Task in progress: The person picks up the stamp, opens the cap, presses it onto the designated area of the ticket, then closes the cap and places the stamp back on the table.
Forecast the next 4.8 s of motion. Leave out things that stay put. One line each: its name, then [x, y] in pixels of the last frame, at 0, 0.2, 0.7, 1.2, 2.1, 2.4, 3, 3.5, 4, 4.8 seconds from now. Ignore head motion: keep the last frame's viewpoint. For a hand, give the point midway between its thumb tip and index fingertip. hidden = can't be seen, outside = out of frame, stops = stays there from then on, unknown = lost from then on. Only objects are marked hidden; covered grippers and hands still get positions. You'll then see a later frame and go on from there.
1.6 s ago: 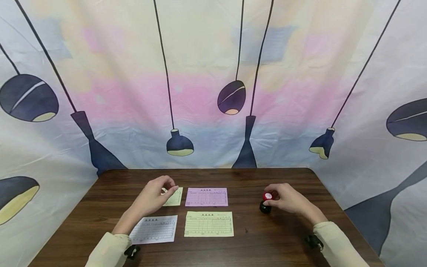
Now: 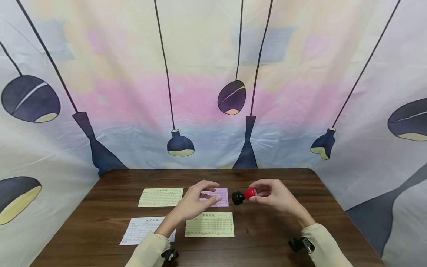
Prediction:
red and black stamp: [245, 196] [240, 195] [234, 195] [234, 195] [236, 195] [236, 196] [239, 197] [241, 198] [245, 196] [270, 178]
round black stamp cap: [235, 199] [229, 198] [223, 196] [223, 195] [224, 195] [225, 195] [227, 196] [228, 198] [227, 197] [241, 205]
left hand: [214, 193] [217, 193] [220, 195] [220, 196] [222, 196] [223, 196] [225, 198] [226, 199] [224, 197] [240, 207]
right hand: [244, 195] [240, 195] [235, 196] [235, 195] [238, 194] [238, 195] [241, 197] [242, 199] [248, 195] [273, 178]

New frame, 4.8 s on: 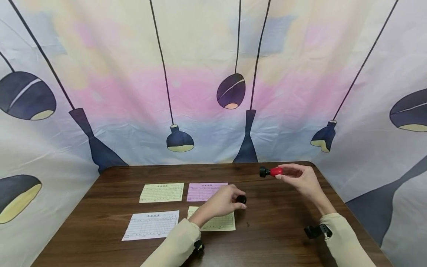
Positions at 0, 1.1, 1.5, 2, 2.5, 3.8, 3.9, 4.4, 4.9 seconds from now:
red and black stamp: [271, 172] [276, 171] [275, 170] [272, 169] [265, 168] [237, 168] [234, 169] [216, 170] [203, 172]
round black stamp cap: [242, 200] [260, 210] stops
left hand: [241, 202] [260, 214] [260, 214] [254, 205] [221, 197] [147, 205] [146, 208] [143, 210] [143, 210]
right hand: [273, 173] [279, 171] [278, 170] [275, 168] [268, 167] [238, 166] [235, 166] [217, 168] [202, 166]

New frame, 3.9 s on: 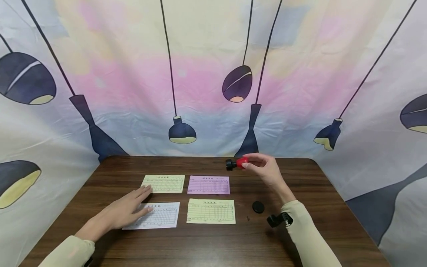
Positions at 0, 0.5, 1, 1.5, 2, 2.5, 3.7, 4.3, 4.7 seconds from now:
red and black stamp: [237, 164] [219, 165] [206, 166] [194, 167] [183, 170] [177, 175] [175, 181] stops
right hand: [238, 162] [220, 162] [204, 160] [189, 162] [175, 166] [168, 171] [165, 178] [165, 181] [165, 181]

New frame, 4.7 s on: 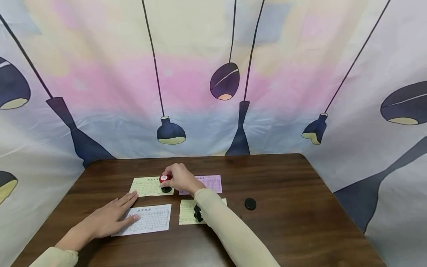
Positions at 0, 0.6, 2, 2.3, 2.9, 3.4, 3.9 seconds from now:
red and black stamp: [165, 184] [166, 183] [200, 172] [207, 174] [215, 178] [219, 179] [216, 182]
left hand: [133, 208] [133, 207] [160, 198] [169, 199] [177, 203] stops
right hand: [155, 184] [155, 183] [191, 170] [199, 172] [207, 175] [210, 176] [208, 179]

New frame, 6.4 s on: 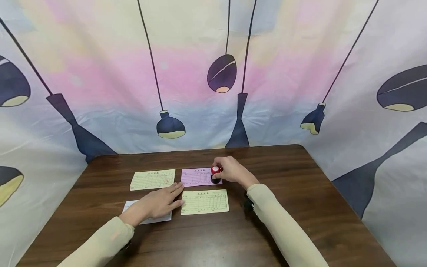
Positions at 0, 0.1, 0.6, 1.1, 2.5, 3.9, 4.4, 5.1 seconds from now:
red and black stamp: [216, 174] [218, 172] [218, 166] [204, 173] [163, 206] [160, 209] stops
left hand: [179, 195] [178, 196] [178, 194] [169, 197] [126, 238] [126, 243] [126, 242] [128, 240]
right hand: [208, 174] [209, 172] [210, 164] [195, 171] [154, 207] [149, 211] stops

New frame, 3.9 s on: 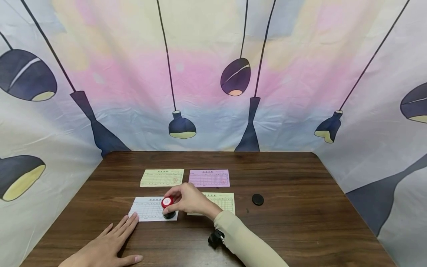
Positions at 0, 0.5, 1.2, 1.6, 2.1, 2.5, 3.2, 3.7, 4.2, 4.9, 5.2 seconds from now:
red and black stamp: [168, 207] [167, 208] [167, 208] [167, 208] [166, 209] [166, 209] [174, 195] [200, 188] [216, 191] [229, 200] [229, 200]
left hand: [134, 237] [134, 237] [136, 235] [136, 235] [137, 234] [136, 233] [134, 233] [134, 230] [148, 227] [185, 225] [189, 228]
right hand: [157, 208] [157, 209] [157, 210] [158, 212] [161, 212] [160, 211] [166, 198] [192, 189] [206, 192] [218, 199] [220, 200]

